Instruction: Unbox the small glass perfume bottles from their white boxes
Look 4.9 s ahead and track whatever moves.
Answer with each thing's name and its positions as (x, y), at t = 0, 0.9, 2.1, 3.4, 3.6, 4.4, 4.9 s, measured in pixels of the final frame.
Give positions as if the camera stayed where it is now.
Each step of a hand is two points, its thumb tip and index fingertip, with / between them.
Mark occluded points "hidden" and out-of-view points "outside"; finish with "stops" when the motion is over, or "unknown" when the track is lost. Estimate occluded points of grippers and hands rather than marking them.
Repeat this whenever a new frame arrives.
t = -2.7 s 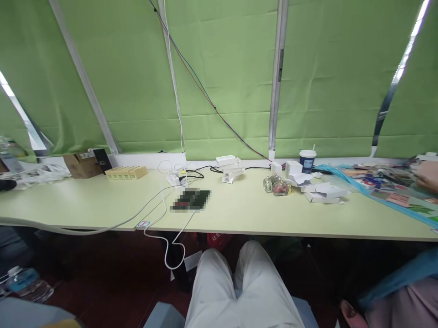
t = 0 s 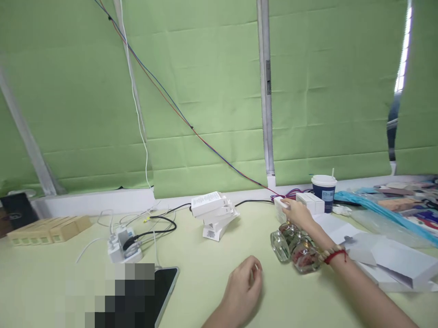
white perfume box: (281, 208) (237, 259) (236, 252) (228, 247) (235, 247) (239, 252) (237, 248)
left hand: (258, 270)/(260, 276) (246, 277)/(227, 241) (241, 265)/(229, 238) (239, 258)/(220, 232) (242, 260)/(226, 232) (242, 267)/(233, 236) (240, 262)/(230, 232)
right hand: (285, 209)/(282, 201) (248, 260)/(234, 246) (248, 248)/(234, 227) (237, 258)/(234, 248) (242, 244)/(244, 241) (244, 252)/(242, 248) (242, 239)/(238, 239)

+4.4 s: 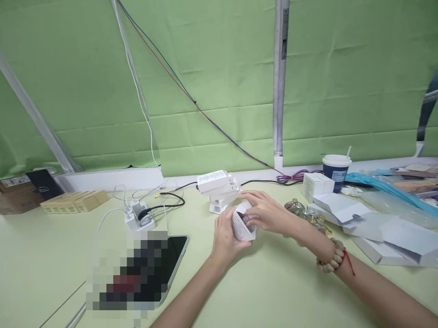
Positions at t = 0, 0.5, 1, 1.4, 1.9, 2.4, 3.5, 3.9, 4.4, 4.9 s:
white perfume box: (243, 224) (240, 220) (239, 222) (239, 221) (238, 221) (234, 217) (222, 227) stops
round glass perfume bottle: (246, 219) (243, 214) (242, 208) (244, 212) (248, 212) (254, 217) (253, 248) (251, 245) (247, 241) (246, 240)
silver perfume spray top: hidden hidden (243, 204) (248, 200) (253, 197) (253, 201) (250, 229) (249, 229) stops
left hand: (245, 237)/(236, 209) (243, 233)/(234, 206) (240, 232)/(232, 203) (240, 231)/(230, 201) (240, 231)/(232, 201) (237, 225)/(227, 205) (255, 247)/(248, 252) (255, 244)/(255, 248) (254, 239)/(252, 241) (253, 237)/(251, 239)
right hand: (247, 224)/(245, 221) (245, 213)/(242, 213) (249, 202)/(242, 202) (252, 197)/(246, 196) (255, 194)/(249, 194) (254, 201)/(250, 199) (250, 240)/(251, 237) (252, 242)/(246, 236) (253, 236)/(251, 234) (253, 233)/(248, 233)

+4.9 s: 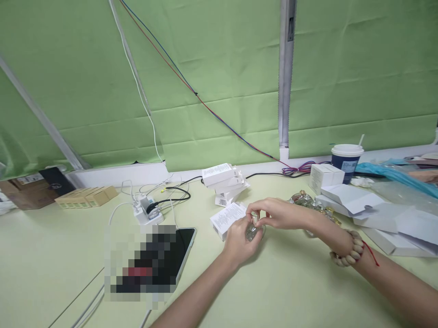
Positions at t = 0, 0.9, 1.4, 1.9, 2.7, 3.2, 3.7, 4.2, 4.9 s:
round glass perfume bottle: (253, 231) (255, 232) (255, 230) (257, 228) (259, 224) (257, 226) (257, 232) (254, 223) (254, 221)
small clear bottle cap: hidden hidden (260, 277) (260, 277) (260, 277) (260, 277) (260, 277) (260, 277) (261, 245)
right hand: (259, 225)/(255, 224) (255, 221)/(245, 212) (254, 219)/(245, 213) (264, 285)/(252, 299) (279, 278)/(260, 265) unknown

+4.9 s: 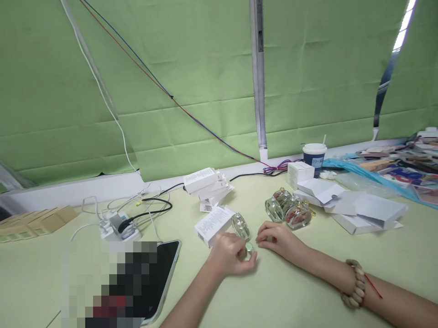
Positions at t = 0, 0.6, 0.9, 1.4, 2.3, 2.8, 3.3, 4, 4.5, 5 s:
silver perfume spray top: hidden (257, 235) (275, 238) (306, 243) (317, 217) (318, 218) (315, 218) hidden hidden hidden
small clear bottle cap: (249, 249) hidden hidden hidden hidden (326, 229) (323, 230) (320, 231) (324, 239) (316, 222)
left hand: (250, 250)/(237, 253) (254, 245)/(255, 246) (253, 246)/(256, 244) (250, 243)/(244, 253) stops
right hand: (259, 244)/(259, 247) (265, 241)/(253, 236) (261, 243)/(260, 243) (312, 261)/(307, 262) (325, 235)/(318, 224) (324, 233)/(327, 229) (311, 225)/(324, 221) (315, 226)/(317, 221) (327, 242)/(322, 226) (311, 225)/(319, 219)

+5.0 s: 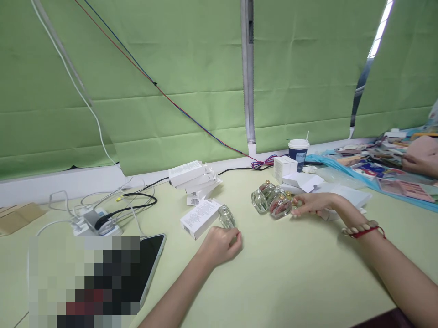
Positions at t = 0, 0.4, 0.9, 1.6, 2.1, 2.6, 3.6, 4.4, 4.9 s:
round glass perfume bottle: (227, 217) (227, 217) (227, 217) (227, 217) (227, 217) (227, 216) (253, 212) (264, 216) (265, 214)
left hand: (236, 234)/(230, 244) (236, 232)/(230, 242) (233, 226)/(228, 238) (229, 225)/(225, 237) (229, 226)/(225, 237) (236, 224)/(222, 210) (257, 224)/(247, 198) (265, 235)/(269, 222) (262, 231)/(268, 221)
right hand: (291, 215)/(298, 210) (303, 220)/(301, 209) (301, 212)/(296, 210) (305, 211)/(295, 209) (300, 211)/(304, 213) (299, 207)/(294, 209) (296, 202)/(294, 202) (287, 196)/(304, 207) (285, 197)/(297, 215)

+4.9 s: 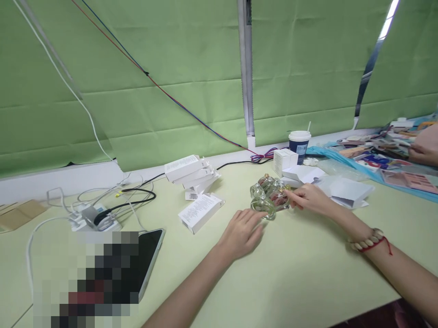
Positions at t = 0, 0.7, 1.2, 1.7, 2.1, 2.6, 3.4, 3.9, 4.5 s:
white perfume box: (201, 211) (234, 214) (244, 221) (241, 219) (240, 212) (241, 218) (239, 215) (255, 216) (338, 161)
white cardboard box insert: hidden hidden (256, 221) (259, 216) (300, 166) (315, 168) (299, 169) stops
left hand: (259, 226)/(266, 216) (242, 223)/(221, 199) (251, 229)/(230, 210) (242, 225)/(232, 210) (237, 222)/(228, 200) (238, 225)/(235, 203) (237, 223)/(235, 207) (249, 233)/(267, 225) (236, 225)/(245, 216)
right hand: (283, 192)/(295, 209) (283, 203)/(283, 212) (263, 225)/(258, 210) (265, 225)/(271, 230) (327, 167)/(323, 171) (320, 173)/(327, 175) (302, 176)/(309, 182) (270, 232)/(258, 198) (343, 169)/(341, 156)

